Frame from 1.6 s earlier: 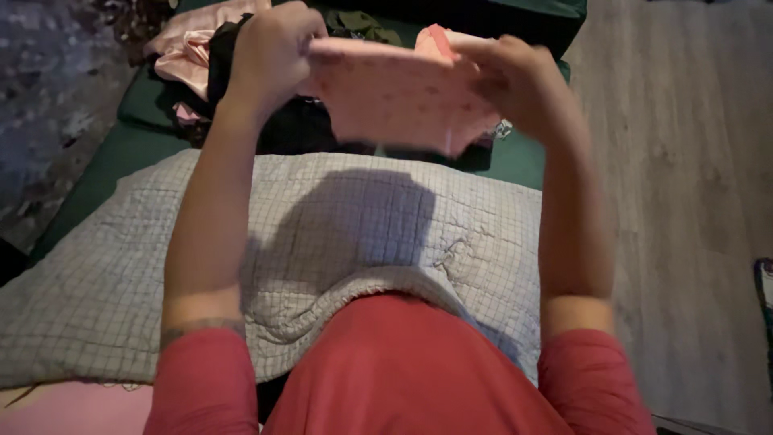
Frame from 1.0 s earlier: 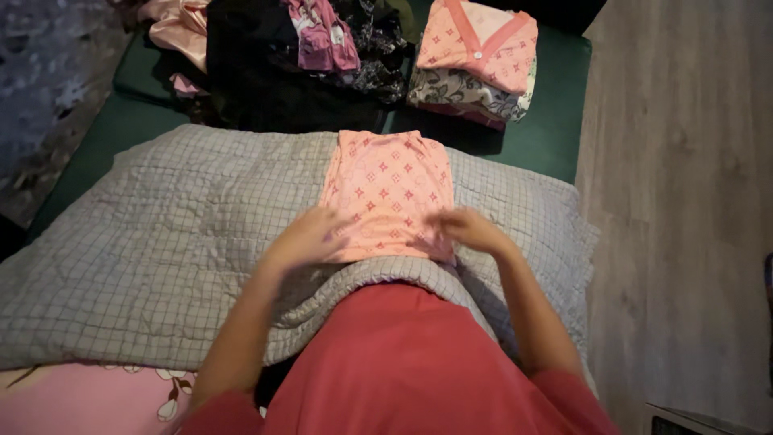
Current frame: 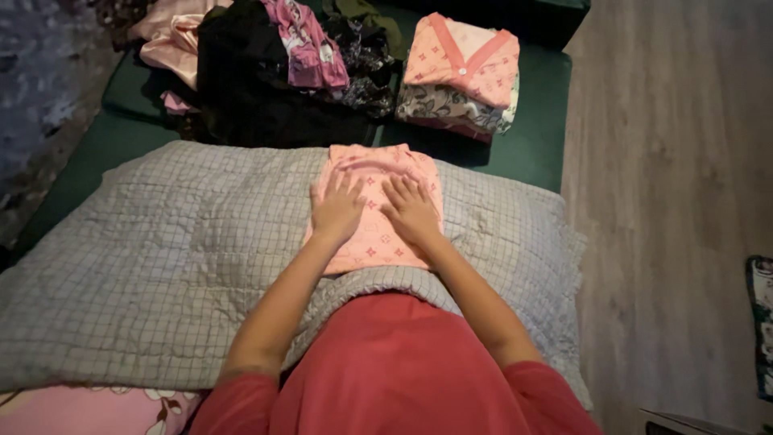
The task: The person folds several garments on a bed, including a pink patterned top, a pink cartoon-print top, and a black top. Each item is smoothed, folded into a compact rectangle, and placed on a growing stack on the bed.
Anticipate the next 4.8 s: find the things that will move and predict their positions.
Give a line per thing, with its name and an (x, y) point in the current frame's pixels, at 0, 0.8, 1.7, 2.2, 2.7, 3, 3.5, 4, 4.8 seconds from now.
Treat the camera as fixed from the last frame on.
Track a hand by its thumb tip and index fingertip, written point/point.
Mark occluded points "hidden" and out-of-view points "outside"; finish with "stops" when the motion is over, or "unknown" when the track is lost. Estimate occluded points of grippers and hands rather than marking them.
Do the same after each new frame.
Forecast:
peach patterned garment: (379, 210) (381, 197) (385, 193) (391, 106) (378, 198) (380, 203) (380, 201) (380, 198) (445, 137)
left hand: (368, 201)/(364, 179) (340, 150)/(344, 139) (335, 213)/(317, 193) (323, 88)/(318, 76) (332, 223)/(322, 207) (332, 240)/(311, 211) (354, 217)/(345, 193) (372, 259)/(365, 211) (389, 106)/(416, 104)
right hand: (383, 211)/(383, 186) (433, 159)/(439, 143) (432, 233)/(438, 227) (454, 115)/(467, 92) (433, 236)/(443, 209) (435, 239)/(451, 212) (408, 224)/(412, 198) (428, 221)/(438, 210) (542, 168)/(526, 139)

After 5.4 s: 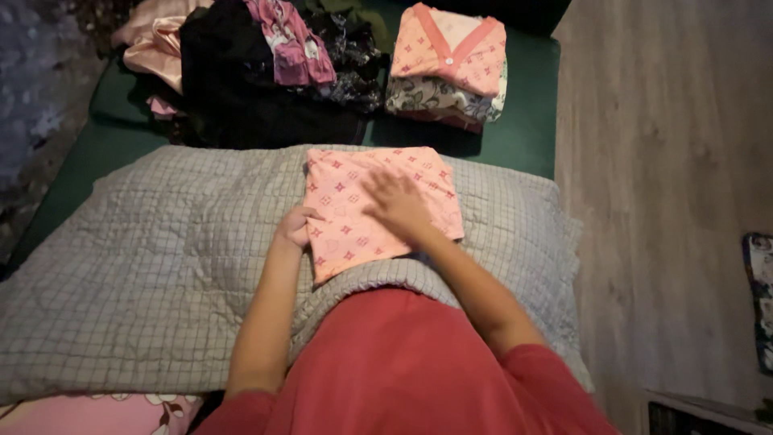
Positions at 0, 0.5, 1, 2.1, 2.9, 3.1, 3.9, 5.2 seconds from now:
peach patterned garment: (379, 208) (381, 207) (368, 92) (363, 203) (481, 11) (465, 51) (451, 59) (451, 59)
pink Snoopy-print shorts: (295, 45) (295, 45) (295, 45) (295, 45) (295, 45) (295, 45) (403, 195) (350, 241)
left hand: (320, 217)/(334, 193) (323, 203)/(344, 181) (397, 174)/(428, 134) (298, 227)/(297, 190) (409, 34)/(409, 12) (403, 87)/(400, 73) (367, 211)/(376, 198) (311, 240)/(316, 226)
right hand: (360, 212)/(360, 181) (450, 168)/(457, 163) (426, 128)/(389, 122) (423, 198)/(416, 169) (523, 48)/(527, 31) (514, 100)/(526, 96) (406, 180)/(396, 164) (425, 193)/(421, 191)

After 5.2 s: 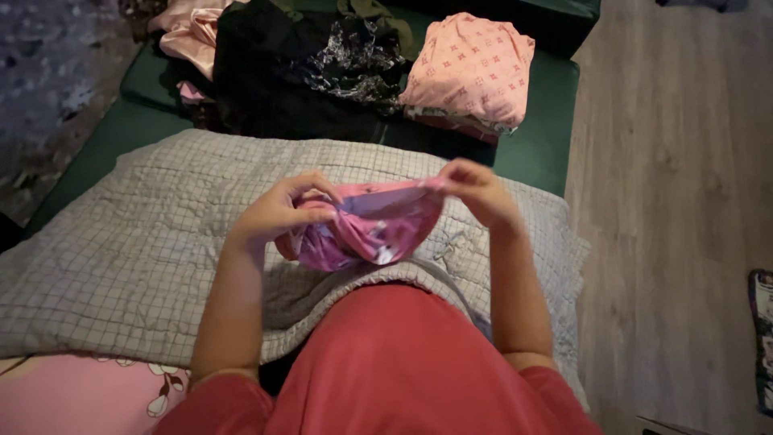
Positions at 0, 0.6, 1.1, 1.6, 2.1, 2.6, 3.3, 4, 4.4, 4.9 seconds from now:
pink Snoopy-print shorts: (366, 225) (407, 207) (441, 99) (395, 168) (379, 203) (375, 176) (410, 43) (367, 187) stops
left hand: (330, 219)/(336, 206) (343, 171)/(364, 158) (356, 76)/(386, 45) (330, 122)/(328, 107) (331, 184)/(335, 185) (325, 133)/(347, 141) unknown
right hand: (442, 186)/(438, 184) (479, 184)/(482, 164) (544, 96)/(564, 72) (398, 256)/(385, 237) (425, 217)/(434, 218) (439, 154)/(436, 140) (553, 24)/(554, 22) (451, 231)/(452, 224) (457, 245)/(456, 242) (413, 177)/(420, 170)

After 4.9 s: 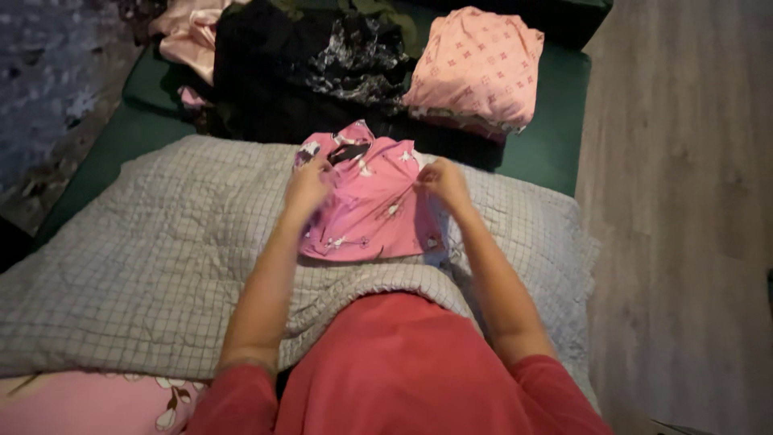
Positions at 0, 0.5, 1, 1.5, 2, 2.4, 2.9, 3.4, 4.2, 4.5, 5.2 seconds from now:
pink Snoopy-print shorts: (368, 199) (387, 49) (379, 188) (377, 192) (371, 192) (376, 195) (381, 197) (393, 192) (416, 161) (382, 141) (388, 183)
right hand: (414, 185)/(421, 178) (513, 52)/(520, 42) (453, 244)/(453, 240) (453, 261)/(453, 256) (388, 197)/(393, 179) (438, 180)/(445, 162) (406, 192)/(406, 170) (385, 218)/(382, 188) (526, 109)/(521, 92) (530, 127)/(532, 108) (473, 173)/(484, 158)

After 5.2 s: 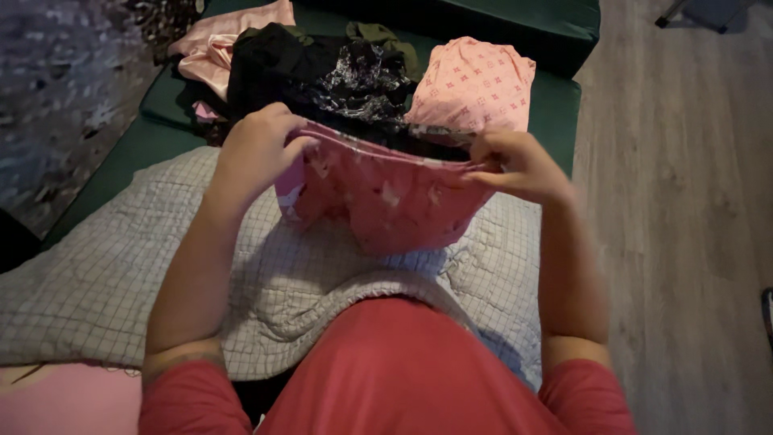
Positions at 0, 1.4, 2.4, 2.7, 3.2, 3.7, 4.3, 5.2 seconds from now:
pink Snoopy-print shorts: (386, 187) (394, 151) (380, 220) (380, 219) (380, 217) (383, 214) (380, 216) (377, 221)
left hand: (316, 141)/(307, 123) (311, 71)/(315, 56) (372, 203)/(381, 188) (397, 224)/(391, 196) (399, 231)/(397, 199) (392, 218)/(381, 190) (394, 220)/(382, 190) (273, 189)/(266, 182)
right hand: (467, 180)/(477, 166) (517, 90)/(520, 80) (422, 202)/(419, 187) (423, 209)/(426, 188) (400, 165)/(408, 159) (387, 188)/(391, 170) (427, 194)/(433, 174) (343, 220)/(345, 191)

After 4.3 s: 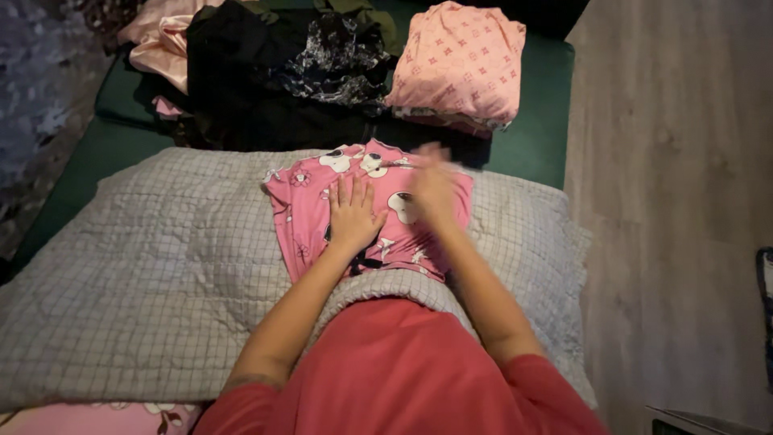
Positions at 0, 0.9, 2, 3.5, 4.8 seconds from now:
pink Snoopy-print shorts: (370, 211) (367, 217) (373, 213) (359, 220) (430, 275)
left hand: (385, 212)/(369, 182) (251, 190)/(243, 182) (286, 183)/(275, 167) (322, 284)/(322, 248) (440, 212)/(440, 191)
right hand: (418, 181)/(423, 159) (331, 217)/(330, 185) (331, 226)/(343, 182) (469, 224)/(479, 204) (467, 196)/(461, 159)

